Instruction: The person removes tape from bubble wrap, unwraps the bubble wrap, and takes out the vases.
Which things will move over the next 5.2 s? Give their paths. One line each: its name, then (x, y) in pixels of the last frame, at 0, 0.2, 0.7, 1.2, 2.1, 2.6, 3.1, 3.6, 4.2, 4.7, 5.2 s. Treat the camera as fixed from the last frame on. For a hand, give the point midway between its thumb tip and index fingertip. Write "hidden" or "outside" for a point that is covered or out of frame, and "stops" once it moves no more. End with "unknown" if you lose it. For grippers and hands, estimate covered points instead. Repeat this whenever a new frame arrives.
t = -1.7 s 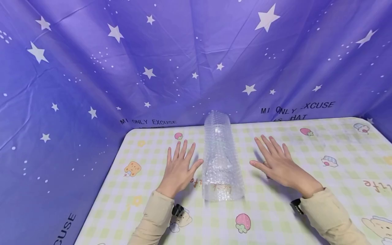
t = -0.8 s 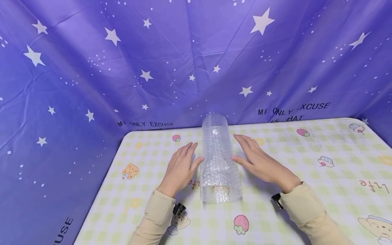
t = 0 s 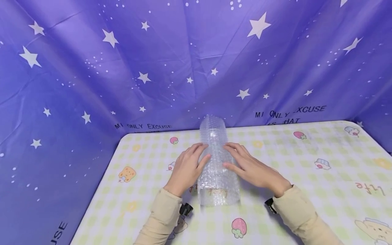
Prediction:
right hand: (230, 155) (229, 155) (228, 157) (225, 161) (222, 164) unknown

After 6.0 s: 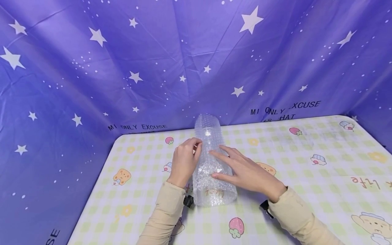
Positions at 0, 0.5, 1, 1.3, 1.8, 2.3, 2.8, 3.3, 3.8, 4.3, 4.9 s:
left hand: (206, 143) (204, 143) (201, 143) (199, 142) (196, 143) (193, 143) (190, 143) (188, 144) (187, 145) (186, 146) (184, 148)

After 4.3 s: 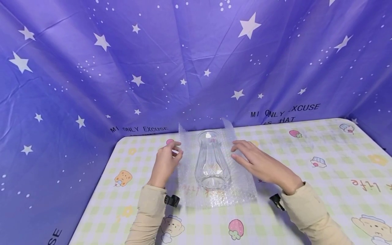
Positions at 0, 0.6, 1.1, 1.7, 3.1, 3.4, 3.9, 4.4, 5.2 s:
clear bubble wrap sheet: (213, 165) (215, 165) (216, 165) (217, 165) (221, 166) stops
left hand: (187, 148) (185, 149) (184, 150) (182, 152) (180, 155) (180, 155) (179, 157) (180, 152) (180, 145)
right hand: (238, 154) (244, 154) (248, 152) (253, 150) (267, 151) (267, 152) (268, 153) (265, 150) (262, 141)

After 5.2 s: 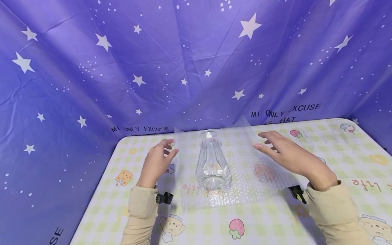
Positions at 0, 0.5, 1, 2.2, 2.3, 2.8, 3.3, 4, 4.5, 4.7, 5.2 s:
clear glass vase: (213, 161) (213, 161) (213, 161) (213, 161) (213, 161) (212, 161) (213, 160) (213, 160) (213, 157) (213, 155) (212, 151)
left hand: (181, 145) (182, 144) (192, 144) (204, 147) (205, 147) (209, 151) (209, 151) (209, 152) (209, 149) stops
right hand: (263, 141) (257, 141) (244, 145) (229, 147) (228, 148) (226, 151) (226, 151) (225, 151) (227, 147) stops

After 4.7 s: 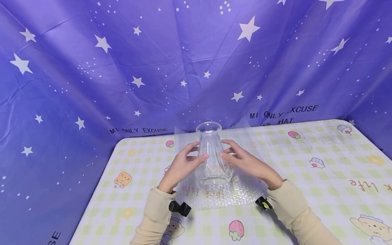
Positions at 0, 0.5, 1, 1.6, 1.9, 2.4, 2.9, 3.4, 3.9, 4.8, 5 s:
clear glass vase: (212, 156) (212, 152) (212, 156) (217, 155) (220, 152) (230, 147) (242, 143) (257, 136) (273, 136) (298, 138) (297, 139)
left hand: (209, 149) (209, 149) (211, 150) (216, 149) (219, 146) (228, 142) (242, 138) (259, 134) (275, 134) (299, 135) (299, 136)
right hand: (226, 147) (227, 147) (226, 153) (231, 152) (236, 148) (245, 143) (258, 139) (275, 135) (291, 135) (317, 138) (316, 138)

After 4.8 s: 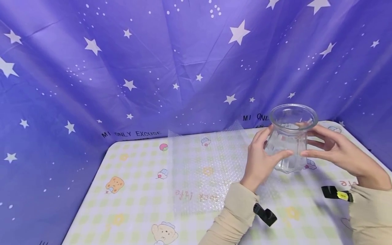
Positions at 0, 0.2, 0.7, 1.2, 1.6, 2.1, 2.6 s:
clear glass vase: (288, 140) (288, 141) (284, 144) (284, 148) (285, 150) (286, 151) (289, 152)
left hand: (290, 137) (290, 137) (286, 141) (287, 145) (287, 147) stops
right hand: (308, 139) (307, 140) (302, 141) (300, 144) (301, 146) (301, 146) (304, 150)

